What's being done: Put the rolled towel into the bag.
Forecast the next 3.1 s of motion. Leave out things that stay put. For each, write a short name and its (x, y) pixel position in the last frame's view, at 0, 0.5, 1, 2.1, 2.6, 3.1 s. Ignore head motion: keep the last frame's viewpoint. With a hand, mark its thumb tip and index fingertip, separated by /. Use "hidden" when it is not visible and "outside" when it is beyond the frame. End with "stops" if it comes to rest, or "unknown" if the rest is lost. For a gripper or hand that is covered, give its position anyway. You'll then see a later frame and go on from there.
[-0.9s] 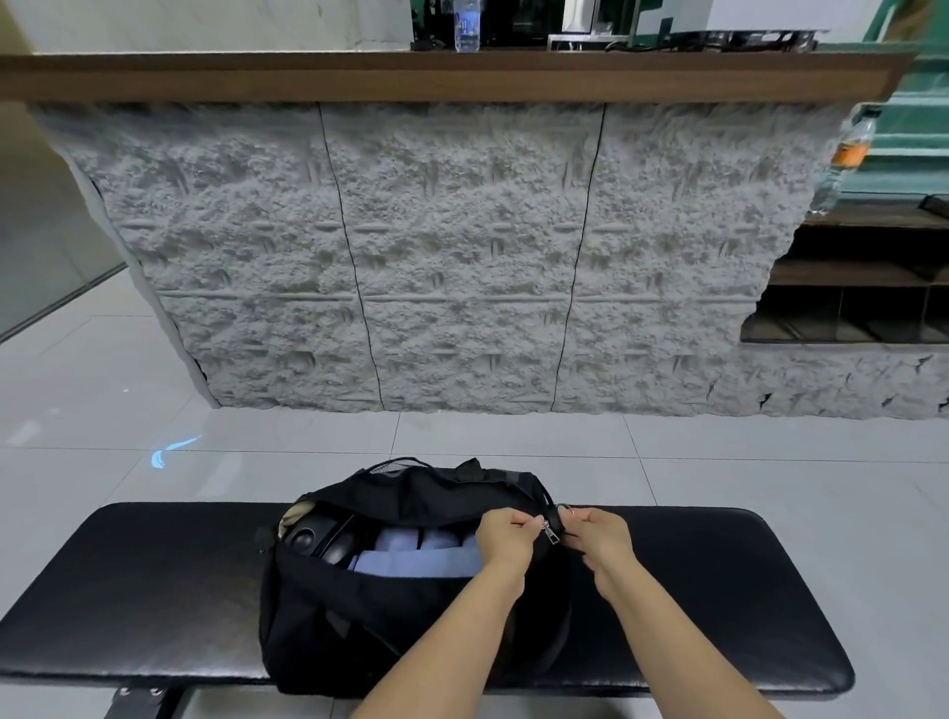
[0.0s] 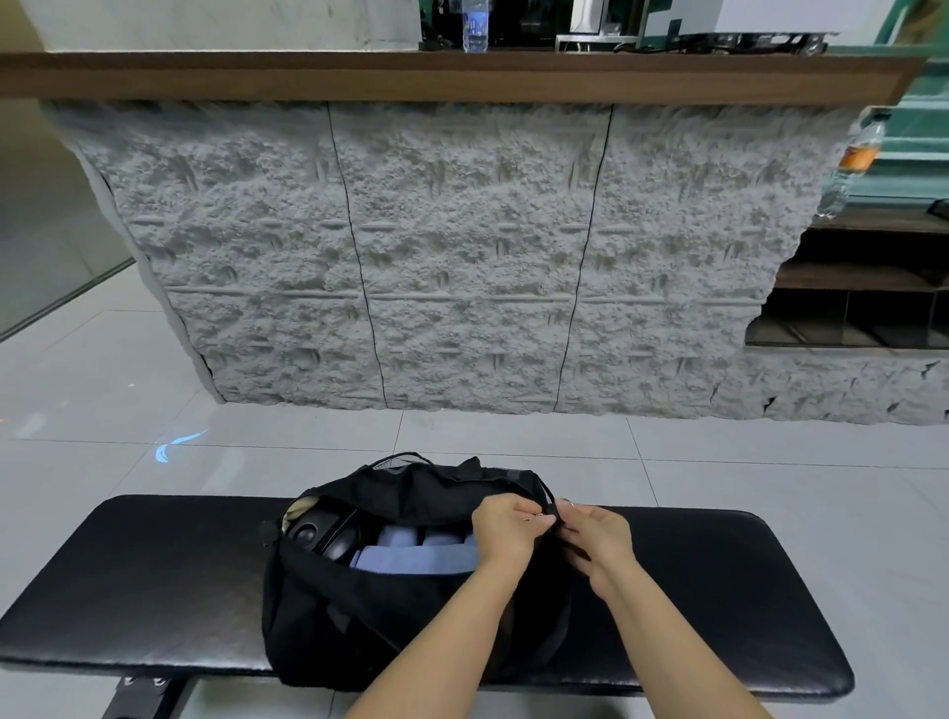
black duffel bag: (418, 581) (419, 578) (421, 580) (423, 583) (423, 586) (424, 557)
left hand: (554, 519)/(547, 509) (480, 523)/(468, 515) (372, 528)/(368, 527) (354, 558)/(350, 506) (356, 571)/(353, 514) (379, 551)/(375, 524)
right hand: (555, 504)/(555, 516) (567, 510)/(575, 527) (578, 514)/(584, 533) (534, 596)/(499, 521) (540, 622)/(504, 541) (533, 574)/(485, 517)

